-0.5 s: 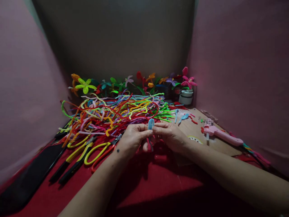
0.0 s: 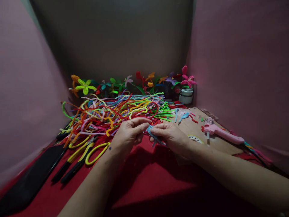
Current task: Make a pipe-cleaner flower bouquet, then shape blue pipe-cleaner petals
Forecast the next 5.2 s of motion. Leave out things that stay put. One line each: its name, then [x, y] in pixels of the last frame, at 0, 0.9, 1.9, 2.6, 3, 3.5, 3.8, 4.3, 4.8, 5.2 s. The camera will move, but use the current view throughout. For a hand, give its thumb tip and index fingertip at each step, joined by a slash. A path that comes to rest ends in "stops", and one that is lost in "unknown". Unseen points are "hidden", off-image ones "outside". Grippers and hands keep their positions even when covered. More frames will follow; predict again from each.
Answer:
light blue pipe-cleaner petal: [150, 131] [151, 131] [152, 129] [154, 121] [154, 122] [154, 124] [153, 125] [150, 125] stops
left hand: [149, 125]/[149, 124] [151, 126]/[149, 134] [153, 127]/[151, 134] [158, 132]/[155, 134] [155, 131]/[153, 135] [149, 132]/[151, 135] [151, 132]/[152, 134] [154, 127]/[153, 130] [155, 129]/[149, 131] [155, 129]/[151, 132]
right hand: [151, 130]/[151, 139] [150, 137]/[151, 141] [150, 135]/[153, 141] [155, 127]/[154, 129] [154, 128]/[157, 128] [152, 132]/[157, 134] [152, 130]/[156, 133] [152, 131]/[154, 134] [154, 130]/[153, 135] [155, 131]/[156, 136]

